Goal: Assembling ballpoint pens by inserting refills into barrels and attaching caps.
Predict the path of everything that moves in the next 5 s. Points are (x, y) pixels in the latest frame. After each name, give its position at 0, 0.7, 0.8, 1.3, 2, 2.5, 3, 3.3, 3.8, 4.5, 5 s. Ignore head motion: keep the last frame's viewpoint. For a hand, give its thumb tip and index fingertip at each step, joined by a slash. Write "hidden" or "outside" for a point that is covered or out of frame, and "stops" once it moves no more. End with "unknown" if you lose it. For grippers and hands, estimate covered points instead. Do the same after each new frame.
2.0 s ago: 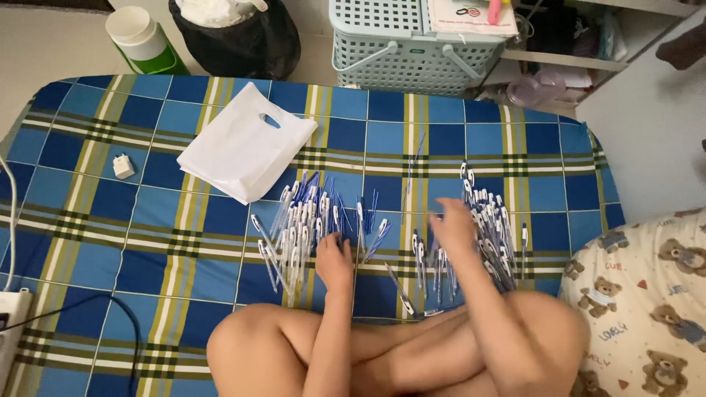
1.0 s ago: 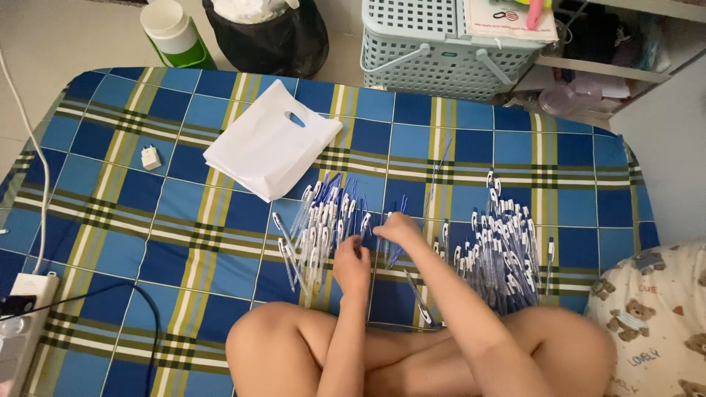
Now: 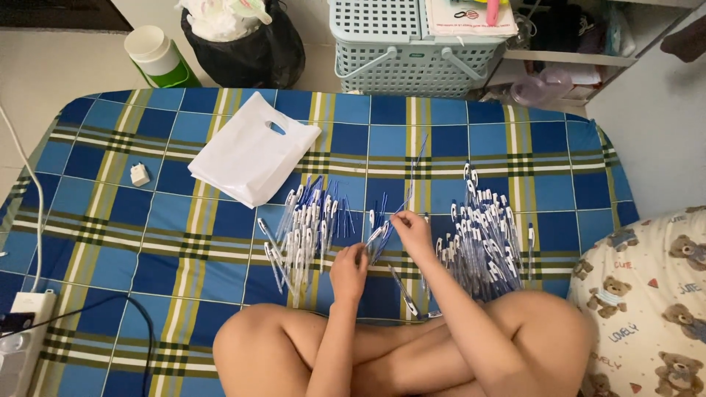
clear pen barrel with white clip: (371, 240) (366, 239) (366, 241) (366, 233) (367, 238) (360, 235) (359, 235) (351, 232) (357, 243) (360, 242) (363, 242)
thin blue ink refill: (395, 214) (378, 221) (382, 212) (375, 215) (377, 228) hidden hidden hidden hidden hidden hidden
left hand: (363, 250)/(364, 246) (360, 250)/(361, 242) (360, 250)/(359, 240) (361, 246)/(361, 239) (364, 244)/(366, 237) (358, 241)/(361, 236) (351, 242)/(355, 236) (340, 244)/(347, 236) (345, 254)/(351, 246) (349, 254)/(354, 247) (351, 254)/(355, 247)
right hand: (390, 217)/(390, 220) (376, 223)/(380, 219) (391, 205)/(385, 208) (374, 206)/(378, 210) (378, 219)/(380, 222) (407, 210)/(409, 227) (414, 209)/(410, 218) (425, 206)/(422, 218) (419, 203)/(414, 210) stops

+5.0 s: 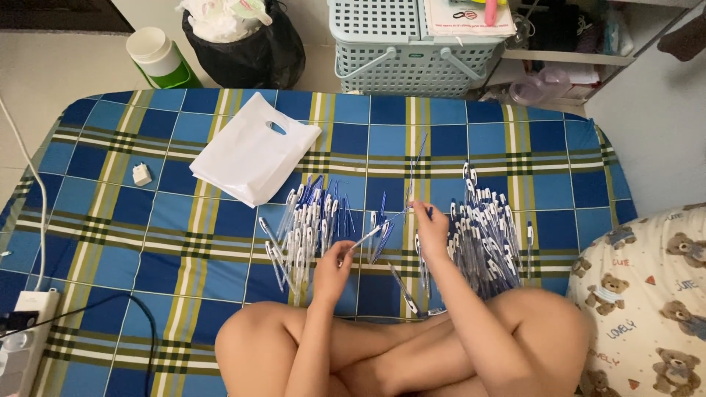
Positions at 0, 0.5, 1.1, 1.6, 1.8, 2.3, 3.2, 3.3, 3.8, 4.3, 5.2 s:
clear pen barrel with white clip: (362, 239) (369, 241) (372, 245) (374, 245) stops
blue pen cap: (409, 207) (403, 227) (397, 229) stops
left hand: (350, 251)/(354, 245) (358, 252)/(362, 246) (362, 256)/(365, 249) (362, 256)/(366, 250) (363, 255)/(366, 251) (362, 254)/(367, 249) (359, 252)/(364, 246) (359, 252)/(364, 246) stops
right hand: (414, 199)/(411, 204) (405, 224)/(402, 238) (403, 228)/(399, 225) (398, 228)/(396, 230) (399, 228)/(399, 224) (397, 229)/(397, 222) (402, 230)/(402, 227) (398, 233)/(398, 227) (398, 237)/(397, 229) (402, 226)/(400, 228) (402, 225)/(405, 228)

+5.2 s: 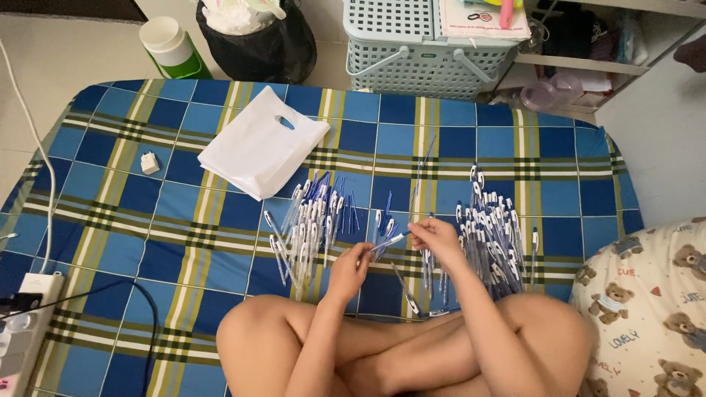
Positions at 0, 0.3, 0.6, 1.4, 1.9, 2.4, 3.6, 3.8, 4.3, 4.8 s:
clear pen barrel with white clip: (385, 244) (385, 243) (387, 245) (473, 230) hidden hidden hidden hidden hidden hidden
clear pen barrel with white clip: (377, 228) (377, 228) (377, 228) (377, 228) (376, 232) (377, 239) (381, 251) (366, 245) stops
blue pen cap: (407, 233) (406, 232) (406, 236) (467, 209) hidden hidden hidden hidden hidden hidden
thin blue ink refill: hidden hidden hidden hidden hidden (398, 244) (398, 238) (386, 247) (378, 251) (379, 250)
left hand: (369, 253)/(373, 248) (369, 253)/(373, 248) (371, 255)/(376, 249) (372, 240)/(368, 233) (375, 245)/(369, 234) (376, 249)/(374, 251) (380, 260)/(376, 257) (377, 246)/(378, 247) stops
right hand: (409, 225)/(412, 227) (409, 224)/(412, 227) (405, 232)/(406, 233) (462, 208)/(469, 207) (401, 243)/(403, 243) (401, 247)/(401, 245) (399, 241)/(398, 234) (392, 248)/(391, 237) (380, 257)/(381, 250) (382, 256)/(382, 249)

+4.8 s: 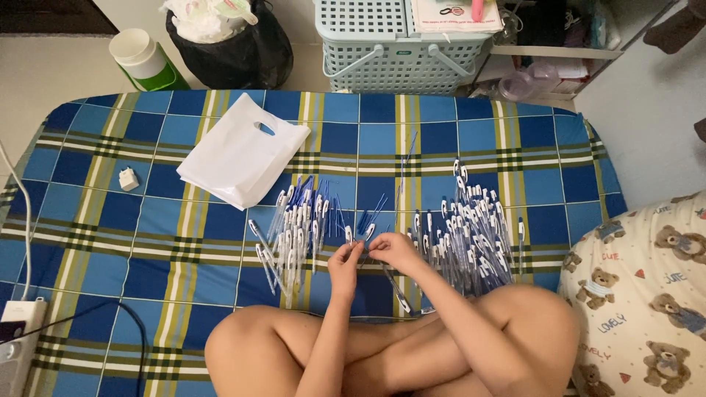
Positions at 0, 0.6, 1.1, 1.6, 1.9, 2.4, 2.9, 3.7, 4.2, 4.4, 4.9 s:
clear pen barrel with white clip: (350, 245) (345, 244) (345, 245) (358, 245) (368, 247) (368, 245) (363, 243) (340, 240) (330, 233) (327, 231) (361, 234)
thin blue ink refill: (365, 249) (365, 248) (363, 247) (370, 231) (383, 225) (382, 225) (371, 228) hidden hidden hidden hidden
blue pen cap: hidden hidden hidden hidden hidden hidden hidden hidden (365, 207) (381, 206) (383, 224)
left hand: (364, 242)/(364, 244) (360, 240)/(360, 242) (361, 241)/(362, 244) (368, 243)/(366, 239) (373, 246)/(372, 240) (370, 247)/(370, 238) (365, 243)/(367, 234) (343, 239)/(344, 228) (322, 221)/(338, 210) (320, 218)/(340, 207) (369, 237)/(366, 232)
right hand: (369, 255)/(368, 248) (368, 257)/(366, 247) (366, 256)/(365, 245) (372, 238)/(371, 227) (378, 223)/(381, 221) (377, 225)/(380, 223) (368, 233)/(372, 222) (364, 222)/(363, 221) (368, 211)/(362, 205) (383, 209)/(377, 202) (383, 220)/(382, 224)

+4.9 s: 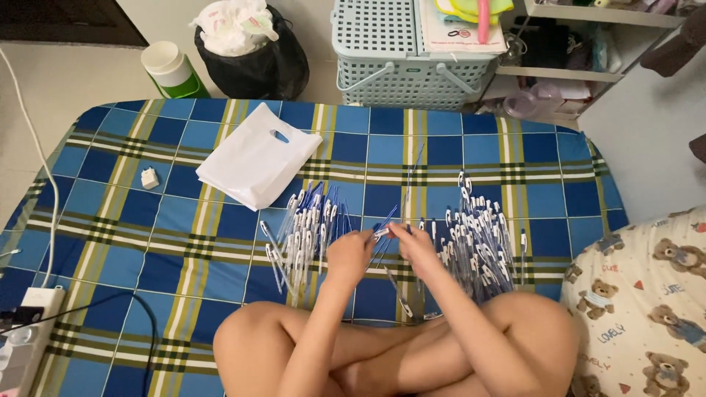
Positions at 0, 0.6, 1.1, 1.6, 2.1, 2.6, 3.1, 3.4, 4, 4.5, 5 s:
clear pen barrel with white clip: (367, 238) (360, 238) (353, 238) (352, 236) (359, 235) (361, 237) (367, 251) (366, 250) (368, 252) stops
blue pen cap: (389, 228) (405, 226) (411, 227) (406, 227) (409, 226) (409, 225) (394, 235) (388, 238) stops
left hand: (375, 240)/(372, 236) (358, 243)/(357, 246) (358, 244)/(357, 241) (352, 236)/(355, 236) (358, 237)/(363, 231) (358, 241)/(364, 233) (369, 256)/(371, 245) stops
right hand: (390, 224)/(388, 229) (407, 221)/(403, 229) (415, 218)/(411, 226) (410, 220)/(406, 229) (414, 218)/(410, 226) (413, 220)/(409, 226) (398, 229)/(391, 231) (389, 240)/(389, 233) (385, 234)/(384, 237) (388, 231)/(383, 233) (388, 230)/(390, 234)

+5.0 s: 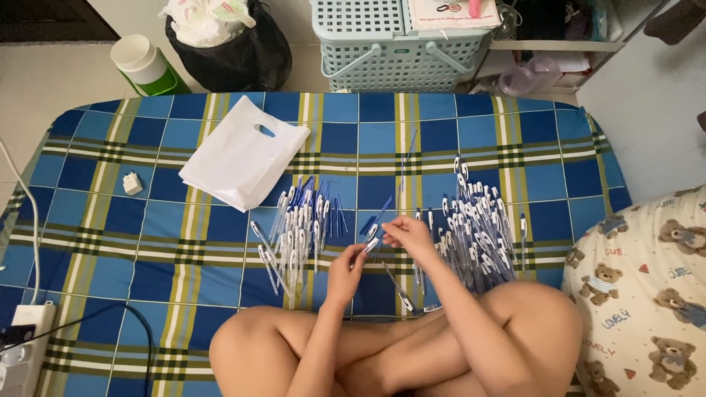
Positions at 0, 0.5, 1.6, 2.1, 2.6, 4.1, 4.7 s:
clear pen barrel with white clip: (367, 238) (367, 238) (356, 240) (363, 250) (340, 240) (353, 242) (362, 244)
thin blue ink refill: hidden hidden (376, 243) (379, 242) (360, 248) (366, 237) (382, 215)
left hand: (363, 252)/(368, 246) (363, 254)/(367, 248) (352, 253)/(351, 247) (366, 257)/(364, 255) (353, 240)/(351, 239) (362, 243)/(364, 244) (364, 246)/(368, 241)
right hand: (383, 224)/(385, 227) (374, 236)/(374, 235) (375, 243)/(373, 240) (381, 242)/(378, 239) (363, 255)/(361, 248) (370, 246)/(364, 235) (375, 225)/(376, 222)

